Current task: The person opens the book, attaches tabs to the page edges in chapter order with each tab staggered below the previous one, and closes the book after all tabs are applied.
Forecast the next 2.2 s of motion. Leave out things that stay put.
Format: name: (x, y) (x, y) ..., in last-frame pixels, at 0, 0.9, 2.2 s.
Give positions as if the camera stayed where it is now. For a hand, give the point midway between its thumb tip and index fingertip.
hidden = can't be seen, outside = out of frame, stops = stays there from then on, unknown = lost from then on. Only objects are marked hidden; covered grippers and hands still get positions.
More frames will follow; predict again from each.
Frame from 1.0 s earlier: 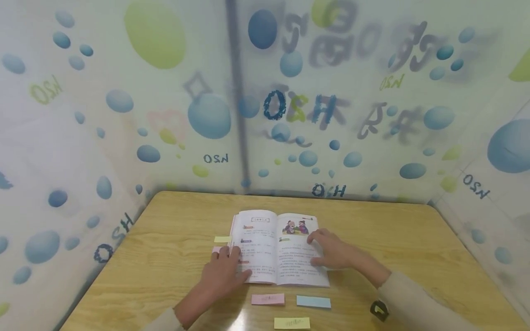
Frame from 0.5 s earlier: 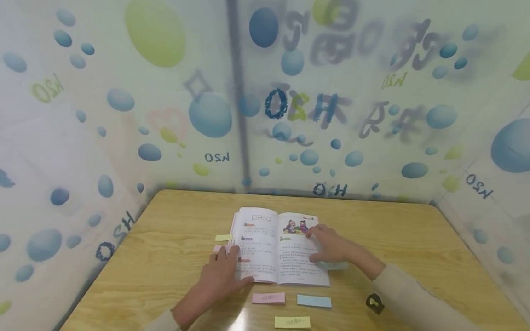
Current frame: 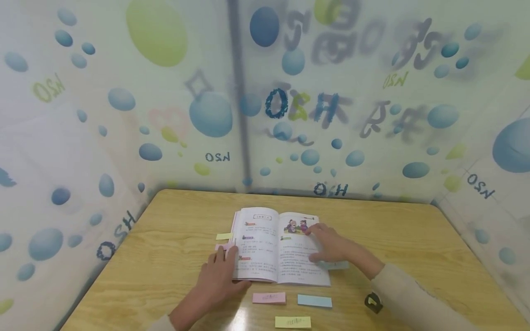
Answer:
pink-covered book with sticky tabs: (278, 246) (284, 244) (300, 247)
left hand: (238, 266) (254, 251) (294, 274)
right hand: (303, 247) (304, 248) (338, 245)

